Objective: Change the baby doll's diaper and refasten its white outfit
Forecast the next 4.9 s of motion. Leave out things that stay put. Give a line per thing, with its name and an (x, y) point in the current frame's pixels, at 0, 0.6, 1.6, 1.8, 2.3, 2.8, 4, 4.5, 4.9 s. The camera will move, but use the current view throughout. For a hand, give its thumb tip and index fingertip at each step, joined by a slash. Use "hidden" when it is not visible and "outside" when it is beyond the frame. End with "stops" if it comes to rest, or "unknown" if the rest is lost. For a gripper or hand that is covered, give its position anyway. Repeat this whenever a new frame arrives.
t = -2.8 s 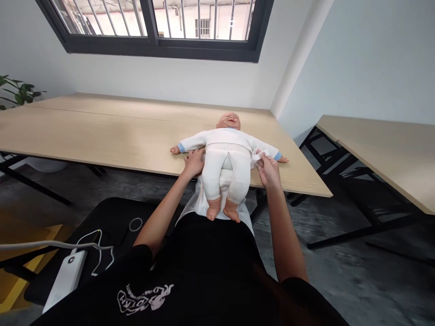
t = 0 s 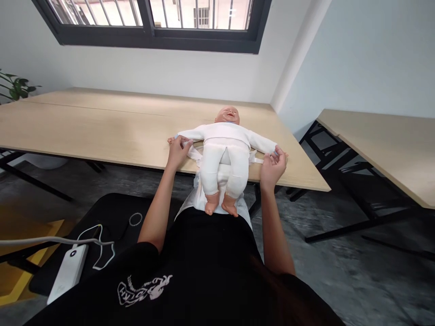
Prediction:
left hand: (189, 143)/(188, 144) (195, 153)/(193, 149) (194, 151)/(194, 147) (195, 150)/(194, 149) (193, 150)/(189, 141) (192, 148)/(184, 136) unknown
right hand: (267, 155)/(273, 148) (236, 187)/(233, 188) (238, 166)/(238, 170) (198, 148)/(198, 146) (195, 155)/(189, 144) (192, 149)/(186, 142) (199, 149)/(199, 148) (198, 151)/(197, 152) (196, 146)/(195, 147)

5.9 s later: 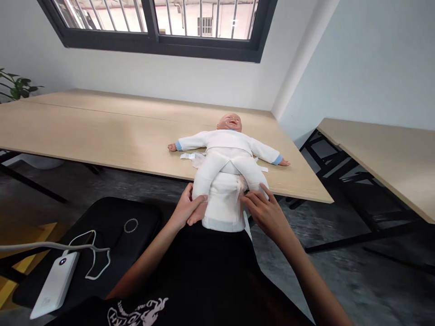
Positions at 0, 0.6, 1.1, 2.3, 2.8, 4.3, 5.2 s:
white disposable diaper: (224, 197) (223, 180) hidden (228, 165) (228, 166) (221, 166) (225, 168)
left hand: (207, 196)/(201, 190) (205, 190)/(203, 184) (207, 194)/(203, 187) (251, 153)/(250, 160) (249, 152)/(253, 154) (236, 133)/(240, 134) unknown
right hand: (249, 204)/(238, 201) (225, 177)/(224, 180) unknown

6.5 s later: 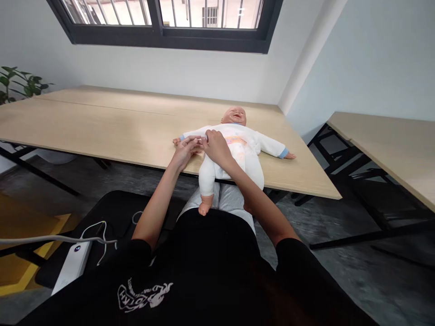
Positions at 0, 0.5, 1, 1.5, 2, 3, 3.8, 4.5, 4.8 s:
left hand: (199, 140)/(200, 140) (225, 137)/(221, 137) (221, 143)/(222, 143) (220, 142)/(222, 145) (220, 140)/(222, 141) (241, 156)/(234, 138) (219, 162)/(212, 144) (223, 122)/(230, 140) (220, 131)/(219, 140)
right hand: (204, 138)/(204, 140) (216, 129)/(215, 133) (228, 136)/(228, 141) (230, 145)/(232, 149) (245, 148)/(243, 146) (259, 163)/(251, 161) (260, 162)/(256, 159) unknown

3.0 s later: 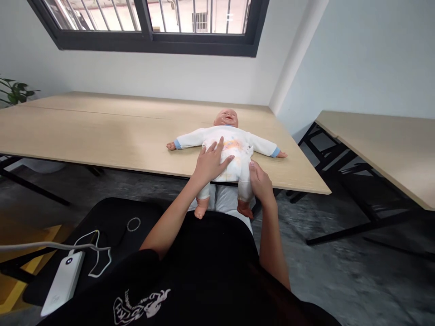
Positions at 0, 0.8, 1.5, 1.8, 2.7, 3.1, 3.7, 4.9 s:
white disposable diaper: (229, 160) (229, 160) (229, 160) (229, 160) (229, 160) (221, 157) stops
left hand: (233, 157)/(225, 139) (211, 163)/(204, 146) (214, 124)/(222, 142) (212, 133)/(211, 141) (209, 165)/(204, 169) (210, 175)/(205, 178) (208, 159)/(207, 168) (210, 176)/(206, 179)

